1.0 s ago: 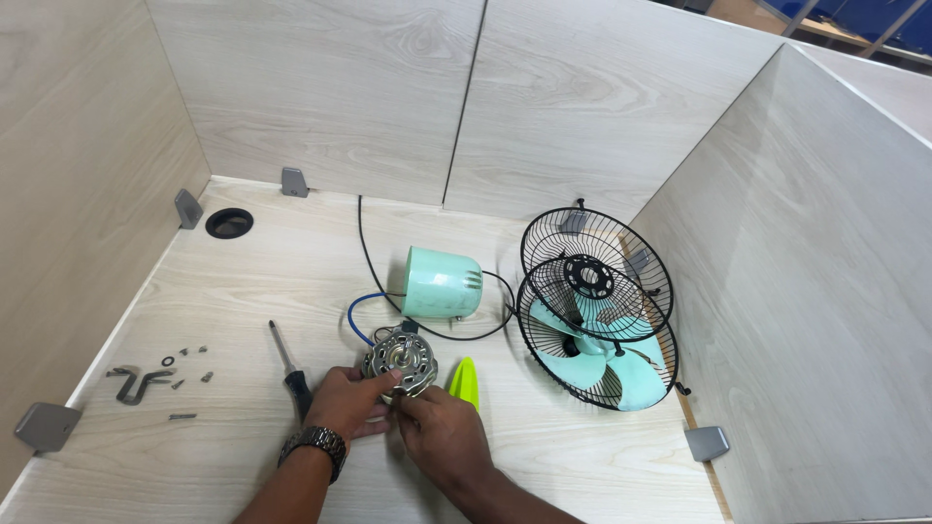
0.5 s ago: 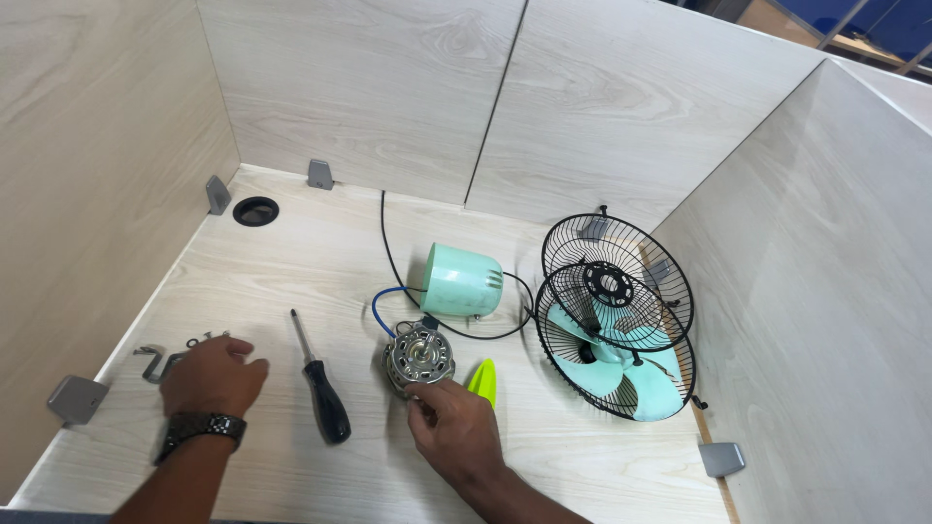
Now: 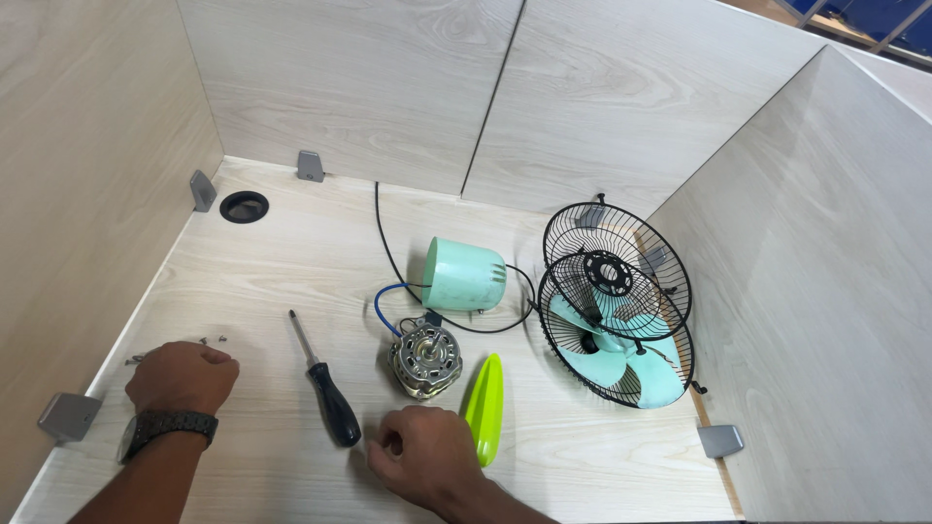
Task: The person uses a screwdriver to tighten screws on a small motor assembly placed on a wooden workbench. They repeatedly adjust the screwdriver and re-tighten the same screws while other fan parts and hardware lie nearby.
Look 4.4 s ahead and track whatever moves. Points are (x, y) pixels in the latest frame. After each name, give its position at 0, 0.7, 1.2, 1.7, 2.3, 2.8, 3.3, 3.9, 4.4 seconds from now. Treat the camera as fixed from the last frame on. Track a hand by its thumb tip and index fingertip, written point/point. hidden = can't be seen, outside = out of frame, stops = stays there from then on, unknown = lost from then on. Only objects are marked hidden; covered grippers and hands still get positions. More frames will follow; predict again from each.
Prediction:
black-handled screwdriver: (322, 383) (305, 380) (335, 370) (462, 307) (496, 335) (495, 337) (490, 330) (462, 326) (457, 327)
lime green plastic piece: (484, 409) (509, 408) stops
left hand: (227, 369)/(224, 369) (255, 387)/(254, 383) (270, 403)/(275, 400) (381, 405)/(378, 403) (393, 395)/(382, 393) (390, 395)/(382, 389) (388, 356)/(384, 384) (397, 355)/(389, 378) (401, 357)/(390, 381)
right hand: (372, 448)/(391, 448) (316, 466)/(301, 427) (348, 399)/(331, 373) (485, 298)/(495, 247) (507, 323)/(518, 280) (507, 322)/(518, 279) (494, 324)/(506, 279) (459, 332)/(466, 286) (453, 338)/(456, 291)

